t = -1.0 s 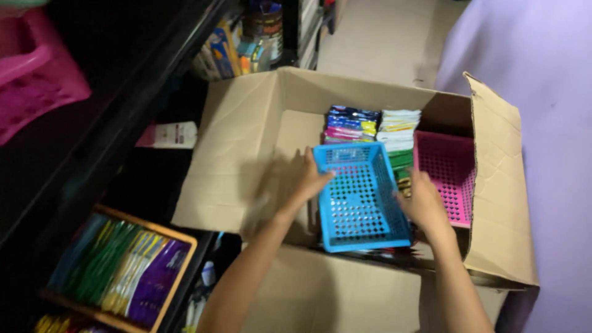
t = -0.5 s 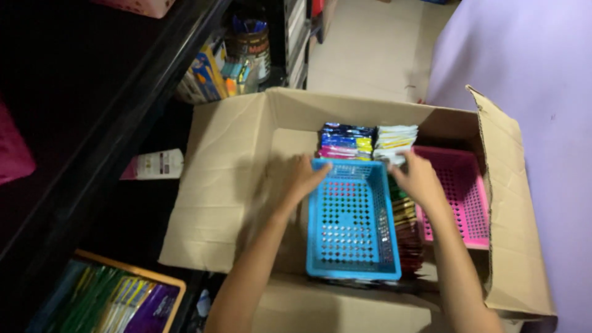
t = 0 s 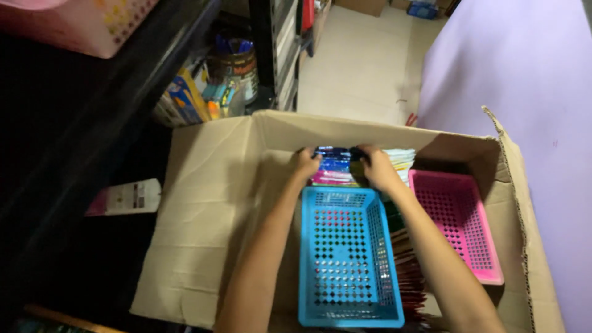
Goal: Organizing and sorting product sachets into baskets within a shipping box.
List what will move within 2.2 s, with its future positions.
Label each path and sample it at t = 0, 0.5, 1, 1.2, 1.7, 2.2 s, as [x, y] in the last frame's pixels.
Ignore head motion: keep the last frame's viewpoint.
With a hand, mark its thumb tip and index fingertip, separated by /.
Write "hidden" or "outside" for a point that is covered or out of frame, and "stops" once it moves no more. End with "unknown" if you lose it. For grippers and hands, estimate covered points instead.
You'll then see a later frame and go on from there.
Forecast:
left hand: [321, 155]/[320, 147] [328, 156]/[329, 152] [324, 154]/[326, 151] [325, 153]/[325, 151] [322, 155]/[331, 153] [327, 162]/[325, 156]
right hand: [364, 158]/[358, 146] [364, 161]/[357, 144] [361, 158]/[359, 151] [364, 159]/[357, 145] [356, 162]/[355, 160] [356, 162]/[355, 161]

